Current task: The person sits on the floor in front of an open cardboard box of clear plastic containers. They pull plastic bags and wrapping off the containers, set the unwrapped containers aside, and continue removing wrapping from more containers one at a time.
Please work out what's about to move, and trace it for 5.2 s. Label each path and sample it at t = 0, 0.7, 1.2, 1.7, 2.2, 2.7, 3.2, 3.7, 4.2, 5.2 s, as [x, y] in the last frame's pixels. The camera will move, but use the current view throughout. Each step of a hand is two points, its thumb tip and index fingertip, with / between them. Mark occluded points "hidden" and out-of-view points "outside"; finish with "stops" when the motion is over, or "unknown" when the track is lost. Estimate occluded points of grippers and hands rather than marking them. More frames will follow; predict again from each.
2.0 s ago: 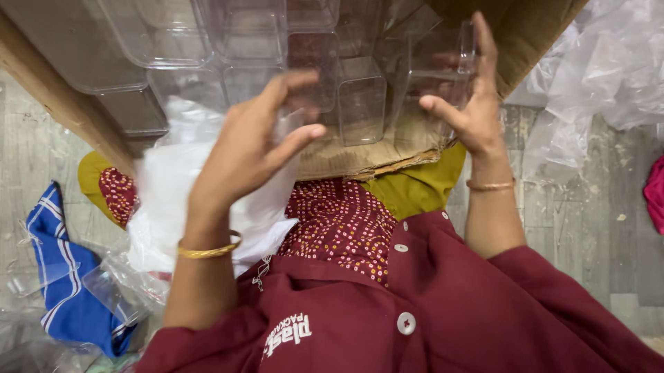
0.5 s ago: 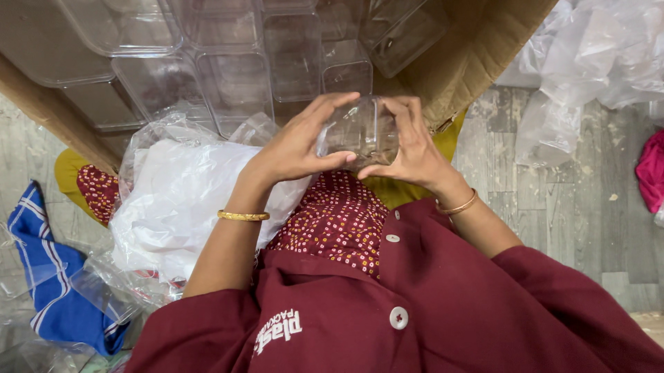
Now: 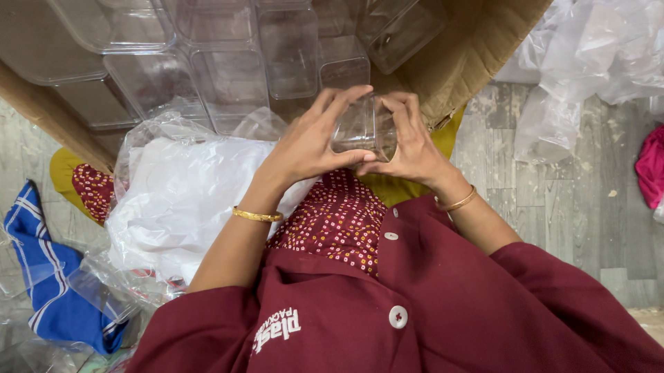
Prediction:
clear plastic container: [363, 126] [366, 128] [372, 129] [369, 129] [365, 133] [368, 133] [370, 131] [372, 132] [382, 110] hidden
bunch of thin plastic bags: [265, 171] [262, 170] [268, 168] [269, 169] [267, 168] [267, 166] [266, 165] [265, 165] [292, 163] [331, 176]
left hand: [370, 161]/[365, 90] [373, 153]/[361, 90] [367, 157]/[362, 89] [364, 161]/[364, 92] [365, 160]/[363, 91] [366, 161]/[366, 94] [376, 153]/[365, 92] [375, 152]/[369, 98] [338, 93]/[334, 47] [330, 104]/[337, 122]
right hand: [358, 176]/[379, 98] [357, 173]/[377, 100] [389, 169]/[394, 101] [380, 167]/[391, 102] [380, 173]/[388, 109] [379, 176]/[386, 109] [379, 173]/[386, 108] [378, 175]/[388, 112] [358, 140]/[426, 81] [382, 113]/[374, 121]

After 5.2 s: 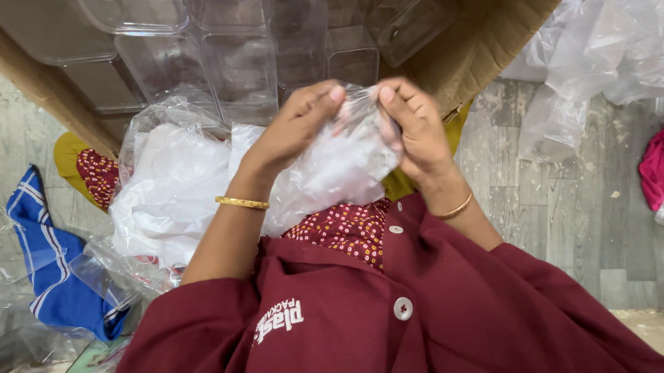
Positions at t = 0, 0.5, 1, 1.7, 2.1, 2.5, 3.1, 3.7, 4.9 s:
clear plastic container: [353, 60] [353, 60] [421, 91] [444, 143] [407, 172] [504, 138] hidden hidden hidden
clear plastic container: hidden hidden hidden [319, 100] [323, 108] [328, 117] [352, 116] [366, 53] [366, 53]
bunch of thin plastic bags: [332, 166] [331, 149] [352, 168] [329, 168] [324, 167] [293, 199] [295, 203] [339, 144] [337, 138]
thin clear plastic bag: [358, 130] [364, 101] [417, 116] [441, 147] [400, 170] [501, 139] hidden hidden hidden
left hand: [333, 90]/[339, 109] [322, 69]/[326, 43] [377, 68]/[388, 64] [397, 101]/[401, 72] [400, 80]/[402, 60] [329, 132]/[316, 93] [319, 143]/[328, 116] [327, 25]/[355, 43] [352, 63]/[358, 58]
right hand: [387, 101]/[378, 110] [390, 42]/[374, 24] [458, 61]/[451, 58] [457, 118]/[439, 109] [457, 134]/[441, 117] [559, 139]/[548, 137] [353, 107]/[380, 56] [405, 72]/[420, 42] [373, 74]/[372, 71]

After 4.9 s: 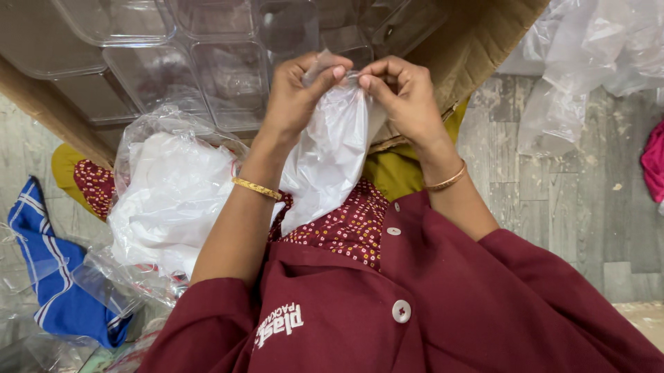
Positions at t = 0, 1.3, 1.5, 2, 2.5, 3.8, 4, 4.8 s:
clear plastic container: [351, 58] [351, 58] [351, 58] [390, 100] [368, 118] hidden hidden hidden
clear plastic container: [403, 25] [403, 25] [403, 25] [403, 25] [403, 25] [399, 18] [381, 42] [351, 51]
bunch of thin plastic bags: [330, 145] [349, 127] [348, 136] [362, 162] [377, 181] [357, 142] stops
thin clear plastic bag: hidden [354, 85] [354, 97] [384, 116] [359, 120] hidden hidden hidden
left hand: [341, 72]/[346, 66] [323, 67]/[321, 41] [327, 64]/[326, 40] [357, 78]/[365, 76] [372, 113]/[377, 108] [338, 80]/[350, 73] [338, 79]/[350, 70] [344, 65]/[342, 73]
right hand: [363, 81]/[361, 78] [390, 37]/[378, 30] [391, 64]/[379, 37] [417, 61]/[412, 56] [454, 77]/[423, 58] [387, 9]/outside [370, 56]/outside [369, 77]/[367, 75]

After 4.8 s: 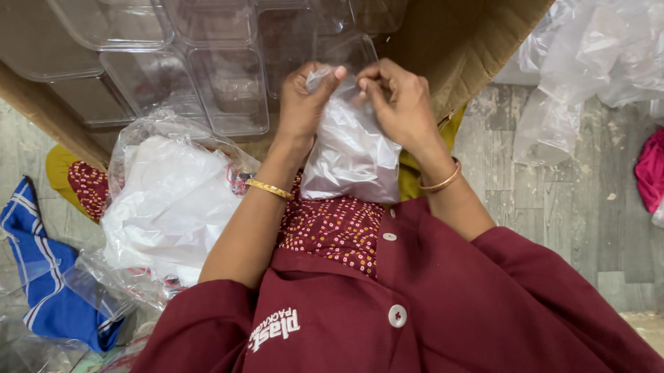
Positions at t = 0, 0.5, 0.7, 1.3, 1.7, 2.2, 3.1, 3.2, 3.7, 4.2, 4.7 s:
clear plastic container: [348, 57] [348, 57] [348, 57] [381, 89] [366, 88] [477, 59] hidden hidden hidden hidden hidden
clear plastic container: hidden hidden hidden hidden hidden hidden [357, 66] [356, 73] [365, 80] [355, 69] [355, 69]
bunch of thin plastic bags: [351, 145] [357, 140] [351, 138] [368, 156] [364, 171] [366, 175] [355, 171] [355, 168] [354, 171] [355, 139] [353, 136]
thin clear plastic bag: hidden [364, 98] [358, 93] [381, 105] [358, 77] [471, 57] hidden hidden hidden hidden hidden
left hand: [341, 71]/[339, 79] [322, 65]/[316, 79] [321, 69]/[318, 54] [347, 60]/[361, 54] [363, 112]/[369, 116] [369, 98]/[377, 104] [346, 107]/[358, 109] [347, 106]/[358, 108] [355, 112]/[365, 117] [320, 48]/[341, 45] [340, 62]/[344, 49]
right hand: [366, 83]/[364, 82] [420, 50]/[416, 60] [386, 34]/[369, 22] [413, 43]/[407, 43] [401, 74]/[391, 69] [528, 108]/[553, 61] [364, 47]/[366, 43] [350, 61]/[355, 46] [367, 92]/[392, 37] [387, 27]/outside [369, 69]/[366, 63]

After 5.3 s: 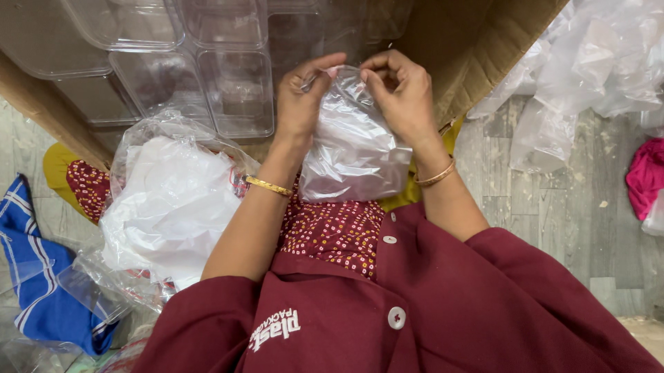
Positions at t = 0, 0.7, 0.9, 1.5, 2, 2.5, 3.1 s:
clear plastic container: [358, 75] [358, 75] [358, 75] [387, 97] [385, 92] [343, 105] [557, 64]
bunch of thin plastic bags: [353, 140] [362, 153] [364, 147] [378, 153] [377, 181] [380, 196] [383, 189]
thin clear plastic bag: hidden [367, 122] [362, 116] [387, 113] [383, 89] [325, 105] [555, 64]
left hand: [336, 70]/[341, 58] [320, 81]/[319, 88] [324, 84]/[317, 81] [354, 58]/[363, 48] [348, 100]/[354, 102] [365, 102]/[376, 96] [367, 121]/[375, 127]
right hand: [366, 71]/[366, 69] [421, 77]/[409, 78] [389, 64]/[378, 42] [421, 60]/[420, 36] [397, 96]/[392, 83] [388, 138]/[385, 73] [584, 61]/[588, 65]

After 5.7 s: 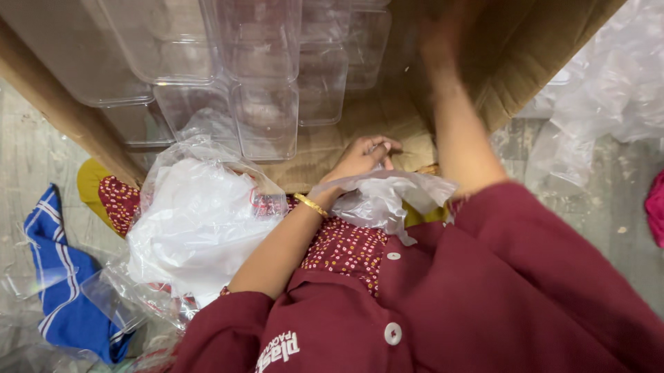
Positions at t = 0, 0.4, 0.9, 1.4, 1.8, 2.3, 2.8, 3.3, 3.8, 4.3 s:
clear plastic container: [415, 47] [385, 102] [376, 120] stops
clear plastic container: hidden [405, 36] [394, 53] [385, 54] [377, 54] stops
bunch of thin plastic bags: [384, 199] [370, 192] [361, 200] [362, 197] [358, 201] [341, 194] [391, 205] [382, 197] [378, 191] [375, 175]
left hand: [387, 146]/[399, 148] [355, 143]/[367, 143] [346, 134]/[346, 112] [336, 124]/[337, 114] [333, 119]/[340, 113] [318, 107]/[345, 102] [353, 122]/[371, 97] [348, 124]/[354, 110] [345, 128]/[352, 145] [323, 129]/[316, 124]
right hand: [418, 8]/outside [383, 73]/[457, 31] [383, 79]/[450, 50] [368, 90]/[430, 47] [389, 98]/[420, 54] [411, 142]/[477, 123] [400, 137]/[397, 120] [374, 134]/[373, 126] [379, 127]/[372, 127] [390, 114]/[380, 103]

